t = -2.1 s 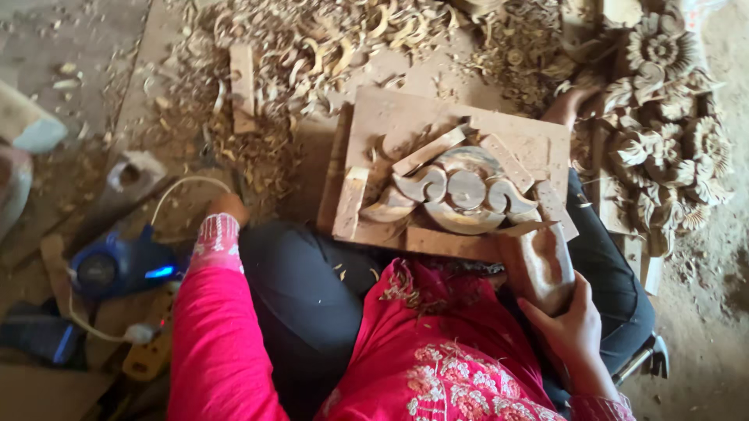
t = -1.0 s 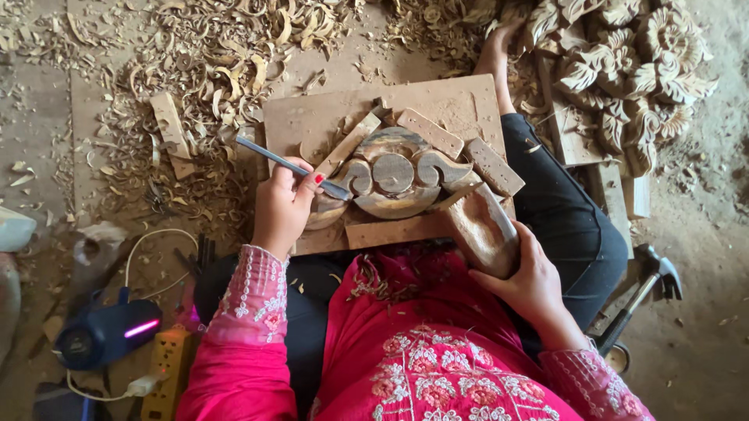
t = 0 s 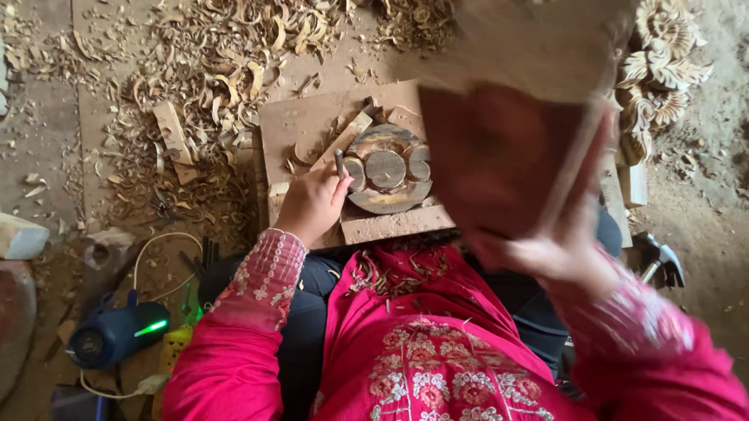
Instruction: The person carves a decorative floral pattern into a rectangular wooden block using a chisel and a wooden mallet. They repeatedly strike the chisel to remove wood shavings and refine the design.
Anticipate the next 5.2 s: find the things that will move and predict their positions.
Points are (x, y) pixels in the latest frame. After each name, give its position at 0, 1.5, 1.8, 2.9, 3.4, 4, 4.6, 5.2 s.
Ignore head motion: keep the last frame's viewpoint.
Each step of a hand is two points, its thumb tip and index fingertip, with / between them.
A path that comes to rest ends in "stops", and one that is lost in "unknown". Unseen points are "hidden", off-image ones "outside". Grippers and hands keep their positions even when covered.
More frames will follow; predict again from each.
metal chisel: (341, 165) (334, 211) (279, 232) hidden (340, 211) (281, 226) (284, 213) (305, 192)
wooden block mallet: (515, 140) (403, 175) (409, 178) (245, 234) (399, 175) (470, 215) (468, 215) (437, 150)
left hand: (349, 179)/(343, 174) (339, 230)/(340, 224) (306, 220)/(302, 219) (328, 196)/(313, 185) (348, 232)/(350, 227) (298, 211)/(297, 203) (306, 201)/(302, 197) (320, 185)/(314, 185)
right hand: (464, 249)/(540, 113) (423, 222)/(412, 158) (420, 225)/(424, 154) (298, 237)/(216, 242) (426, 217)/(422, 144) (472, 258)/(498, 191) (472, 260)/(497, 191) (453, 252)/(509, 119)

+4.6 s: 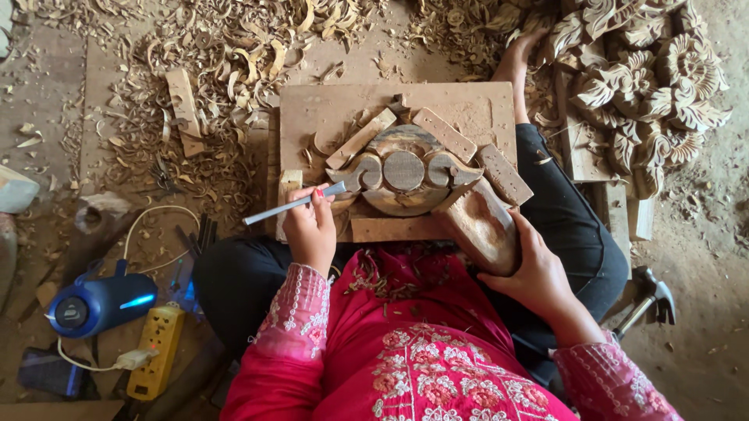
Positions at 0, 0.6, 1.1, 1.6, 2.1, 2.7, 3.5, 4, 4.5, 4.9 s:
metal chisel: (295, 203) (320, 185) (330, 181) (340, 178) (279, 213) (282, 209) (277, 204) (331, 188) (293, 217) (298, 141)
wooden block mallet: (482, 229) (482, 167) (303, 248) (468, 211) (471, 218) (472, 215) (136, 191) (260, 179) (453, 196) (474, 215)
left hand: (319, 194)/(315, 189) (337, 180)/(331, 179) (356, 192)/(344, 174) (348, 179)/(341, 176) (299, 203)/(290, 201) (298, 200)/(291, 199) (311, 198)/(299, 191) (322, 189)/(321, 191) (311, 207)/(308, 202) (325, 149)/(319, 147)
right hand: (481, 275)/(515, 209) (480, 273)/(568, 147) (341, 313)/(269, 199) (470, 264)/(484, 189) (466, 265)/(510, 210) (465, 261)/(511, 204) (219, 196)/(134, 149) (300, 181)/(236, 149) (463, 245)/(489, 175) (474, 264)/(511, 194)

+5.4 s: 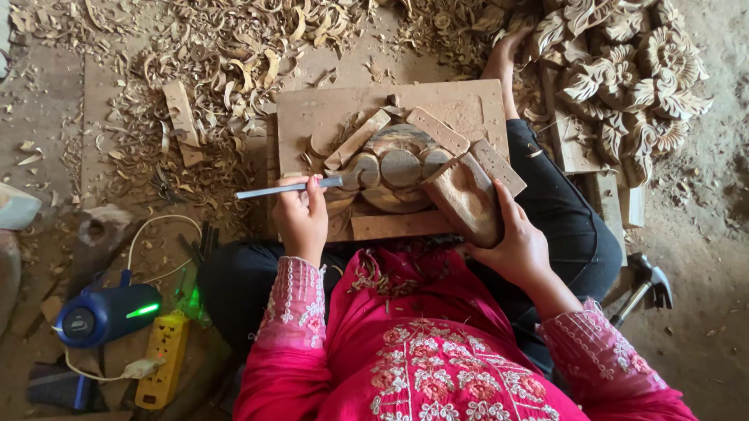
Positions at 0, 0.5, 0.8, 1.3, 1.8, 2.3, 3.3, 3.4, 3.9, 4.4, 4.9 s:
metal chisel: (289, 187) (297, 186) (299, 183) (313, 170) (220, 233) (301, 153) (336, 163) (328, 170) (292, 206) (299, 198) (327, 170)
wooden block mallet: (466, 202) (467, 203) (466, 203) (419, 127) (468, 193) (484, 208) (384, 113) (401, 143) (471, 204) (472, 200) (368, 114)
left hand: (316, 180)/(309, 180) (323, 180)/(314, 179) (324, 177)/(316, 177) (338, 179)/(329, 171) (254, 216)/(245, 219) (321, 162)/(310, 158) (336, 177)/(332, 171) (330, 199)/(336, 198) (320, 201)/(312, 200) (329, 191)/(324, 193) (339, 179)/(337, 179)
right hand: (464, 250)/(501, 179) (467, 248)/(500, 179) (467, 249)/(501, 180) (415, 224)/(401, 112) (470, 251)/(495, 161) (484, 258)/(511, 183) (406, 136)/(425, 62) (427, 164)/(435, 102) (477, 249)/(504, 184) (479, 245)/(504, 181) (414, 140)/(407, 74)

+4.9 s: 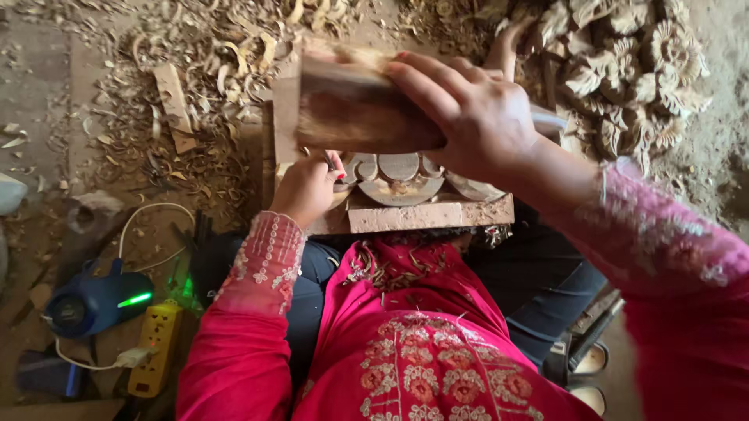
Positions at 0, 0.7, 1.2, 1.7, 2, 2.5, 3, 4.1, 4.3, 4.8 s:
metal chisel: (329, 163) (284, 221) (274, 208) (275, 203) (277, 203) (281, 201) (285, 200) (272, 201) (283, 199) (286, 194)
wooden block mallet: (374, 108) (468, 181) (475, 195) (354, 134) (219, 166) (253, 164) (510, 200) (334, 131) (253, 154) (297, 177)
left hand: (341, 172)/(339, 172) (316, 201)/(311, 198) (301, 195)/(297, 193) (303, 190)/(299, 188) (314, 184)/(300, 179) (391, 232)/(398, 226) (310, 184)/(310, 177) (308, 186)/(305, 185) (320, 181)/(304, 177) (355, 206)/(357, 201)
right hand: (420, 135)/(417, 67) (472, 227)/(500, 154) (475, 245)/(508, 183) (394, 196)/(401, 105) (224, 189)/(132, 195) (306, 173)/(251, 134) (506, 244)/(550, 186) (376, 191)/(384, 100) (263, 199)/(176, 193) (335, 192)/(289, 159)

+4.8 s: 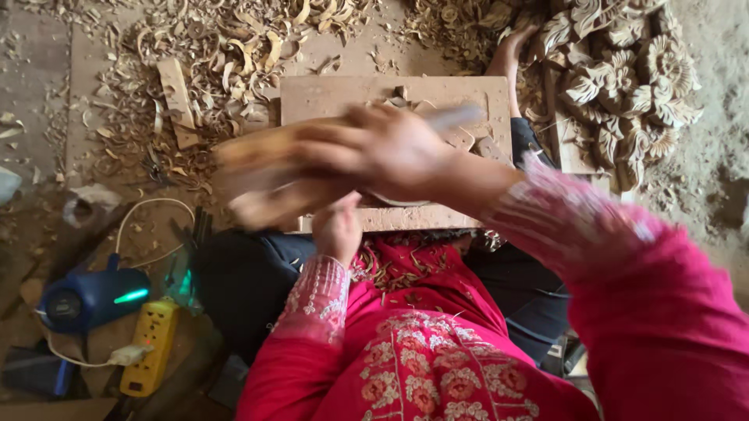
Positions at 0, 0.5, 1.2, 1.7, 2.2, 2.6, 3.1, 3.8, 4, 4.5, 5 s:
metal chisel: (287, 189) (291, 182) (324, 149) (249, 143) (359, 121) (336, 194) (317, 150) (434, 124) (441, 132) (443, 134) (442, 152)
wooden block mallet: (304, 170) (485, 172) (384, 58) (577, 179) (570, 136) (457, 157) (532, 189) (524, 188) (522, 187) (519, 189) (686, 101)
left hand: (356, 202)/(358, 198) (331, 177)/(324, 176) (338, 159)/(331, 159) (295, 151)/(289, 153) (359, 155)/(344, 145) (341, 209)/(343, 209) (354, 162)/(350, 157) (454, 140)/(447, 138) (459, 149)/(454, 144) (458, 151)/(453, 145) (457, 155)/(454, 155)
right hand: (341, 186)/(298, 151) (495, 213)/(519, 152) (427, 102)/(423, 23) (556, 231)/(620, 174) (542, 204)/(627, 131) (487, 203)/(500, 140) (532, 238)/(571, 179) (517, 236)/(558, 178) (517, 236)/(557, 177) (516, 236)/(556, 179) (575, 152)/(716, 78)

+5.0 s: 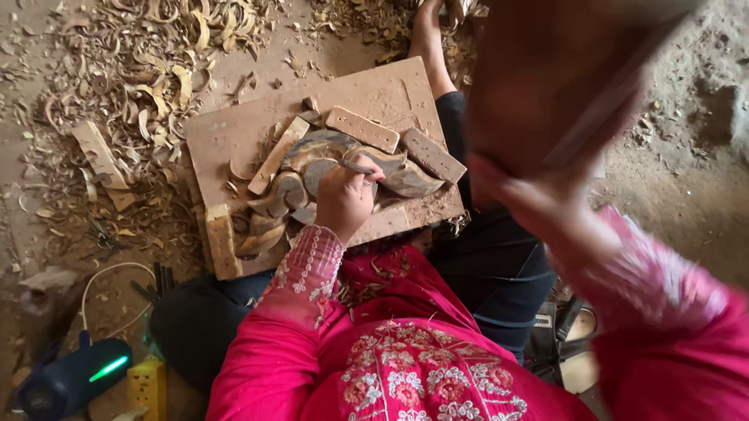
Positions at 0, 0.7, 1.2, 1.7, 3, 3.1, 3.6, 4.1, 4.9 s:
metal chisel: (359, 170) (360, 160) (357, 179) (305, 167) (286, 137) (282, 142) (465, 232) (453, 188) (468, 192)
wooden block mallet: (556, 88) (488, 66) (440, 183) (441, 183) (417, 243) (487, 231) (570, 230) (632, 230) (616, 220)
left hand: (377, 168)/(372, 170) (377, 167)/(374, 171) (374, 176)/(374, 174) (318, 160)/(314, 162) (318, 143)/(313, 143) (299, 134)/(299, 137) (481, 238)/(479, 223) (479, 181)/(463, 189) (473, 193)/(453, 194)
right hand: (463, 162)/(576, 58) (443, 149)/(435, 78) (453, 237)/(475, 155) (448, 235)/(476, 158) (450, 307)/(454, 239) (485, 286)/(516, 223) (539, 268)/(610, 223) (570, 285)/(706, 226) (525, 273)/(598, 190)

